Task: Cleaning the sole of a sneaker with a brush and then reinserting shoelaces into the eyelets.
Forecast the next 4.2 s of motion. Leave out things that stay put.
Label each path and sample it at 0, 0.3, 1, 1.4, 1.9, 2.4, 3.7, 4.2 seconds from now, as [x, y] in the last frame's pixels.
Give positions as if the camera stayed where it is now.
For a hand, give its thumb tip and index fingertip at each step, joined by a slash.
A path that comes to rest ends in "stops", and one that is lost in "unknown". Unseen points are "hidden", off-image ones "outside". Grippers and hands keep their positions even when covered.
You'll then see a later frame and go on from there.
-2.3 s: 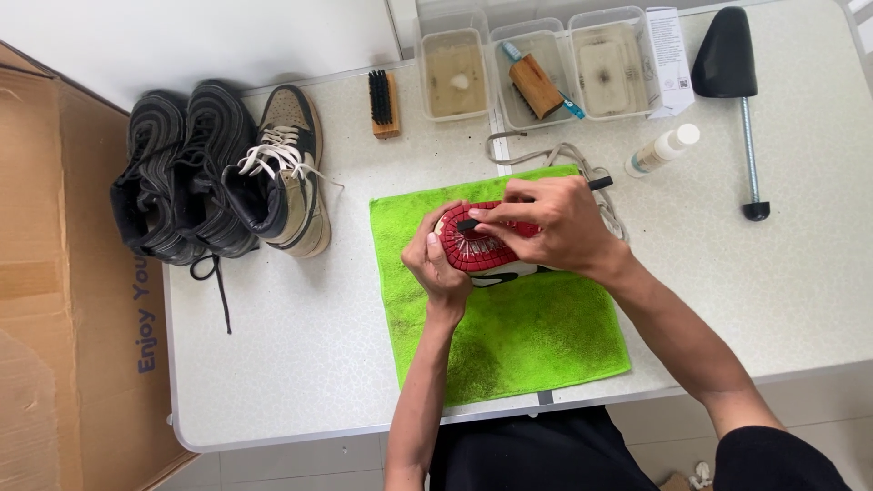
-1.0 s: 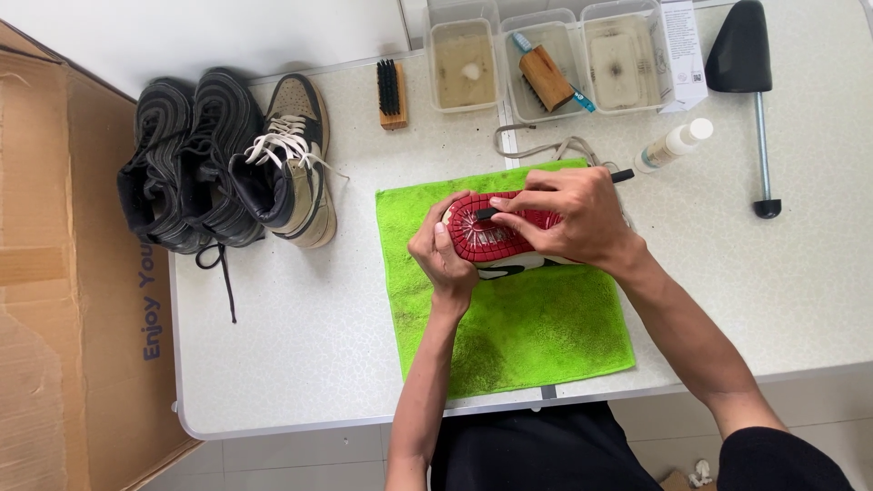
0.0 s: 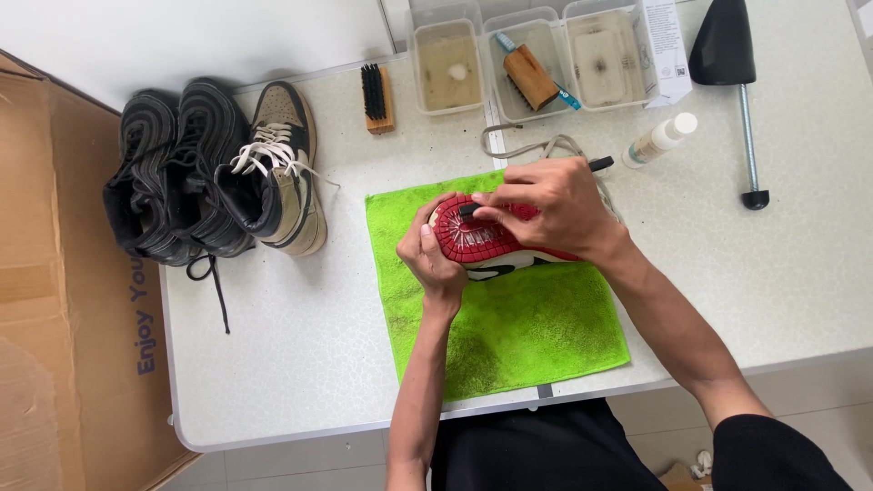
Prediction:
right hand: [473, 210]/[495, 210] [478, 217]/[496, 220] [479, 208]/[499, 212] [477, 216]/[495, 222] [485, 212]/[502, 215] [486, 202]/[505, 208] [487, 206]/[502, 209] [493, 206]/[507, 210]

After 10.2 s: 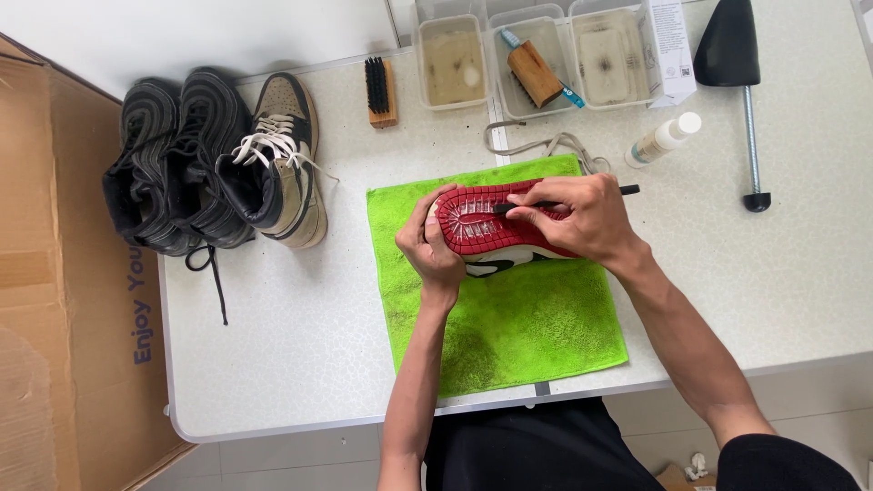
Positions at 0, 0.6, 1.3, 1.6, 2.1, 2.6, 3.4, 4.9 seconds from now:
thin black toothbrush: [557, 202] [539, 120] [512, 70] [509, 68] [517, 84] [537, 114] [562, 202] [562, 209]
right hand: [509, 208]/[518, 210] [500, 109]/[503, 115] [477, 83]/[483, 88] [474, 79]/[476, 83] [480, 88]/[482, 89] [512, 106]/[506, 97] [527, 199]/[516, 210] [534, 211]/[522, 220]

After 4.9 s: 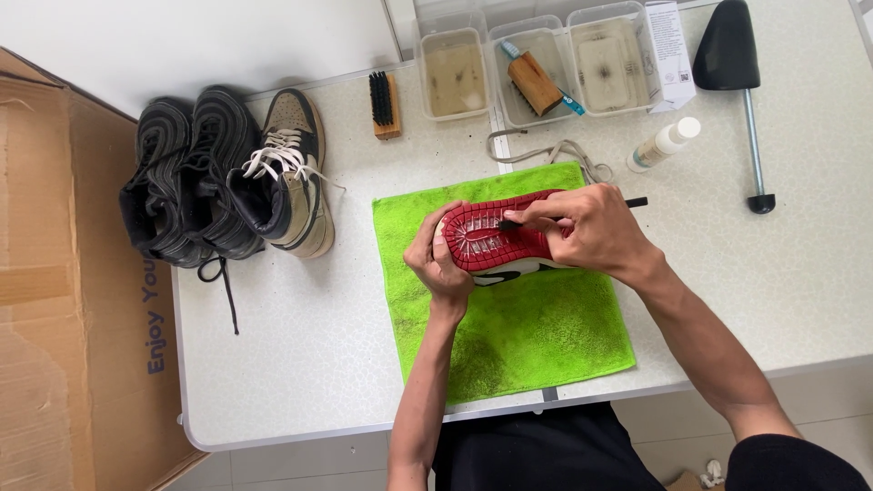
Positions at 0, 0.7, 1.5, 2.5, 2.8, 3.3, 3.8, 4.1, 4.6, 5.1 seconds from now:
right hand: [537, 218]/[525, 228] [530, 221]/[525, 225] [535, 215]/[521, 230] [542, 225]/[524, 235] [544, 225]/[525, 238] [531, 219]/[518, 226] [522, 223]/[507, 229] [523, 217]/[515, 221] [522, 231]/[525, 234] [515, 204]/[510, 205]

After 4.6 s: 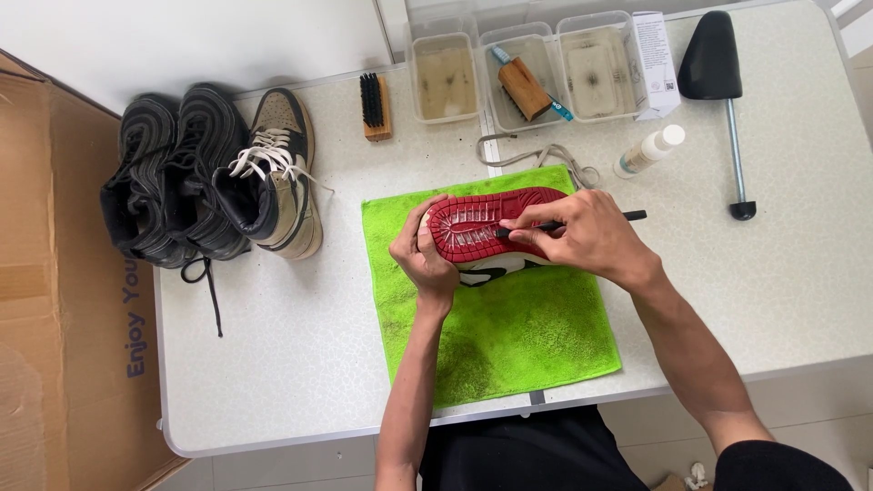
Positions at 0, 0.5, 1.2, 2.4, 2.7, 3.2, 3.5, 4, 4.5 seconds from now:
red-soled sneaker: [506, 233] [508, 231] [468, 218] [463, 219] stops
thin black toothbrush: [561, 225] [552, 205] [497, 104] [499, 99] [520, 120] [500, 197] [500, 193] [499, 199] [501, 185]
left hand: [425, 228]/[449, 198] [427, 224]/[448, 197] [378, 217]/[398, 189] [379, 214]/[400, 186] [378, 214]/[400, 186] [378, 212]/[399, 186] [378, 212]/[399, 185] [377, 217]/[398, 188] [383, 223]/[400, 190]
right hand: [512, 233]/[514, 236] [504, 206]/[500, 207] [478, 98]/[466, 101] [475, 86]/[465, 83] [494, 118]/[486, 106] [458, 197]/[458, 198] [452, 192]/[458, 196] [454, 209]/[460, 210] [453, 196]/[456, 196]

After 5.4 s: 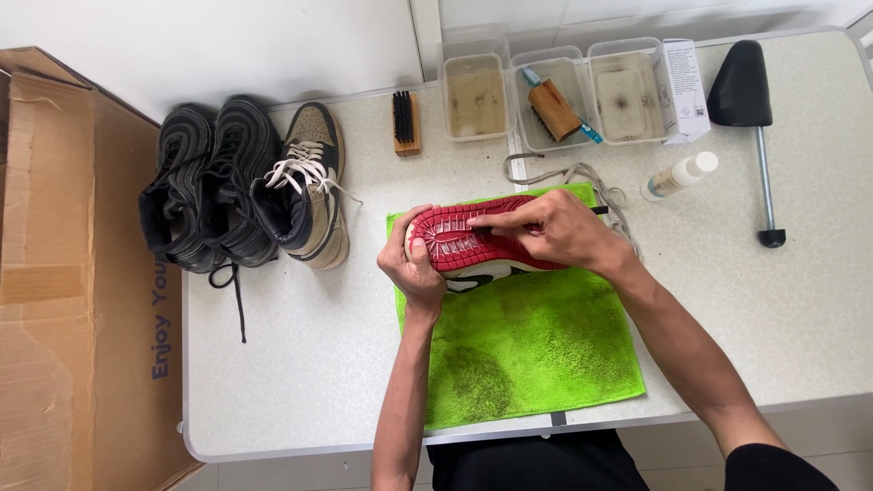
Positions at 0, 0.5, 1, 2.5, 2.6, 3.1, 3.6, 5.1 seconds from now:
thin black toothbrush: [535, 220] [542, 222] [544, 220] [532, 232] [530, 234] [542, 243] [547, 216] [531, 178]
left hand: [420, 240]/[433, 210] [417, 239]/[432, 209] [417, 236]/[432, 207] [415, 234]/[431, 204] [414, 232]/[431, 202] [417, 232]/[431, 203] [417, 231]/[431, 202] [419, 213]/[433, 184]
right hand: [496, 228]/[477, 221] [505, 220]/[478, 198] [506, 220]/[485, 210] [486, 229]/[489, 240] [484, 227]/[488, 237] [495, 243]/[495, 253] [497, 226]/[499, 225] [481, 206]/[487, 209]

